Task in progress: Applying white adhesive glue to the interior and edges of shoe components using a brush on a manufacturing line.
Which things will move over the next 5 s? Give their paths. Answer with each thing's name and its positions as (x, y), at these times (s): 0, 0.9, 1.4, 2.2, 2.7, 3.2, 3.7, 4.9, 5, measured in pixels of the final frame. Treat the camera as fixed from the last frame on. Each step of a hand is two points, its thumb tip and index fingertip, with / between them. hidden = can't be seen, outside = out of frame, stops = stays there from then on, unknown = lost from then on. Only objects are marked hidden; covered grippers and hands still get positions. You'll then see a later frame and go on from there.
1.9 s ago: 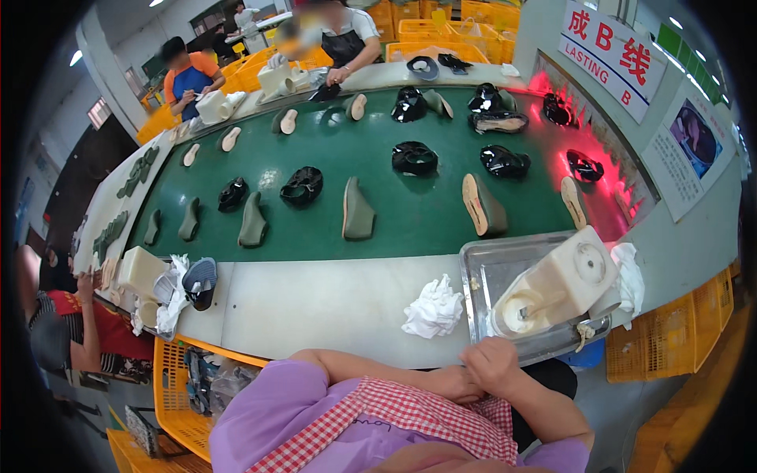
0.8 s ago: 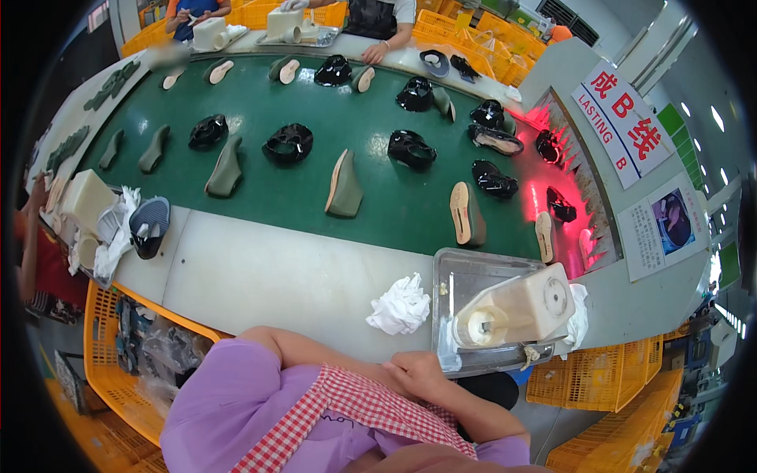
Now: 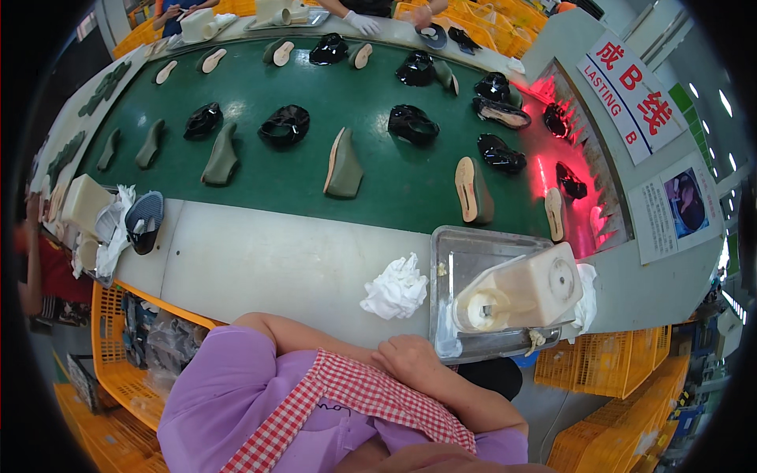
left hand: (432, 395)/(435, 391) (430, 399)/(433, 397) (432, 399)/(434, 398) (409, 384)/(411, 377) (406, 376)/(413, 375) (420, 370)/(429, 372) (422, 363)/(432, 367) (407, 379)/(416, 378) (409, 378)/(416, 377)

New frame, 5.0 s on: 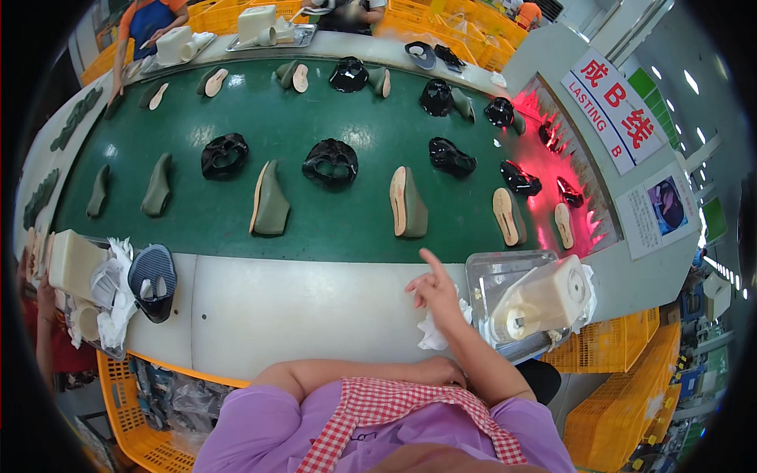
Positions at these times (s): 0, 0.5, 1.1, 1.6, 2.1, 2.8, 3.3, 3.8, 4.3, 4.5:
left hand: (456, 391)/(460, 389) (452, 388)/(461, 388) (454, 389)/(462, 389) (454, 389)/(457, 387) (452, 385)/(456, 385) (440, 390)/(446, 381) stops
right hand: (418, 283)/(424, 252) (504, 182)/(505, 156) (513, 176)/(512, 156) (517, 178)/(518, 154) (497, 189)/(492, 169) (425, 360)/(427, 359) stops

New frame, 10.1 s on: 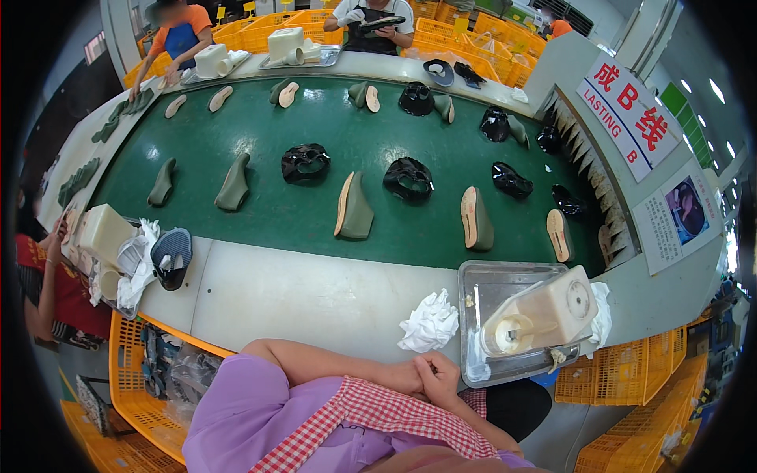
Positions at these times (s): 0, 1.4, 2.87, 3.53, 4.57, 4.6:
left hand: (423, 402)/(435, 392) (423, 402)/(432, 392) (430, 398)/(428, 391) (436, 395)/(432, 390) (156, 273)/(167, 274) (157, 270)/(168, 271)
right hand: (418, 359)/(419, 361) (415, 363)/(417, 362) (574, 216)/(571, 192) (507, 252)/(514, 254) (424, 382)/(426, 378) (423, 382)/(425, 378)

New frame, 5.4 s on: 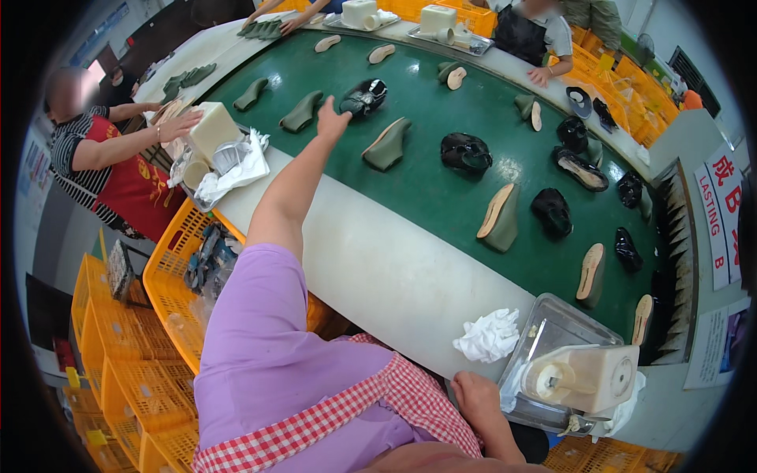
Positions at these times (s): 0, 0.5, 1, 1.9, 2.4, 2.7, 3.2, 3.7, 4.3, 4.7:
black shoe upper with mesh insole: (363, 98) (391, 112) stops
clear plastic bag: (215, 296) (215, 296) (245, 306) (249, 314) (243, 309) (244, 304) (251, 304) (262, 304) (241, 300) (243, 301)
left hand: (346, 110)/(332, 97) (254, 217)/(261, 225) (272, 345)/(279, 347) (208, 313)/(197, 295) (253, 264)/(240, 246) (249, 241)/(233, 224) (246, 275)/(245, 271) (263, 264)/(266, 257) (235, 266)/(232, 262) (238, 263)/(240, 258)
right hand: (453, 384)/(460, 383) (459, 384)/(464, 383) (463, 381)/(467, 381) (465, 378)/(471, 378) (463, 377)/(471, 378) (465, 376)/(473, 379) (469, 378)/(476, 381) (469, 378)/(478, 383) (472, 378)/(481, 384) (454, 377)/(464, 381)

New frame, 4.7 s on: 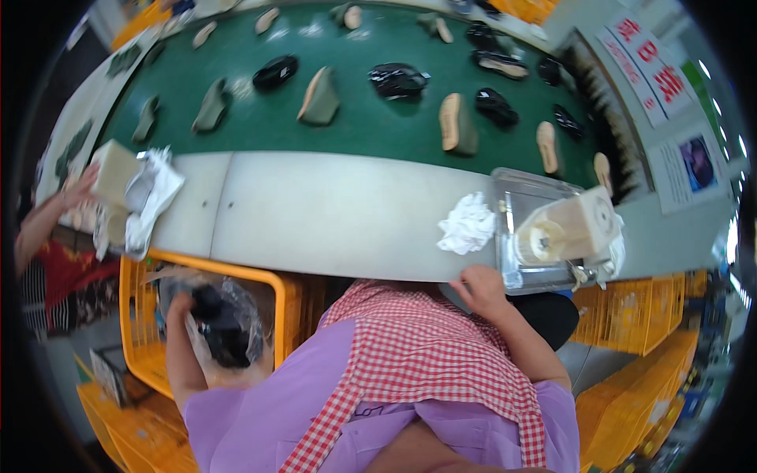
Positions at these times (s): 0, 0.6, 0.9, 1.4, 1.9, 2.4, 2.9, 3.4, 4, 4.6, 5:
clear plastic bag: (222, 322) (247, 314) (257, 319) (272, 324) stops
glossy black strappy shoe upper: hidden hidden hidden (204, 321) (146, 252) (264, 166) (295, 198) (346, 196) (406, 204) (422, 210) (427, 209)
black shoe upper with mesh insole: hidden hidden hidden hidden (211, 206) (381, 180) (403, 195) stops
left hand: (196, 292)/(196, 286) (213, 329)/(210, 328) (205, 310)/(202, 303) (198, 327)/(187, 313) (155, 215)/(165, 195) (281, 200)/(271, 169) (312, 242)/(323, 224) (356, 247)/(354, 244) (428, 245)/(446, 223) (420, 209)/(441, 200) (426, 203)/(437, 198)
right hand: (455, 281)/(467, 280) (454, 283)/(463, 280) (455, 284)/(464, 281) (461, 288)/(466, 285) (471, 286)/(479, 284) (471, 287)/(477, 287) (468, 289)/(473, 287) (472, 286)/(478, 285) (558, 252)/(562, 245) (575, 237)/(586, 225) (556, 241)/(562, 235)

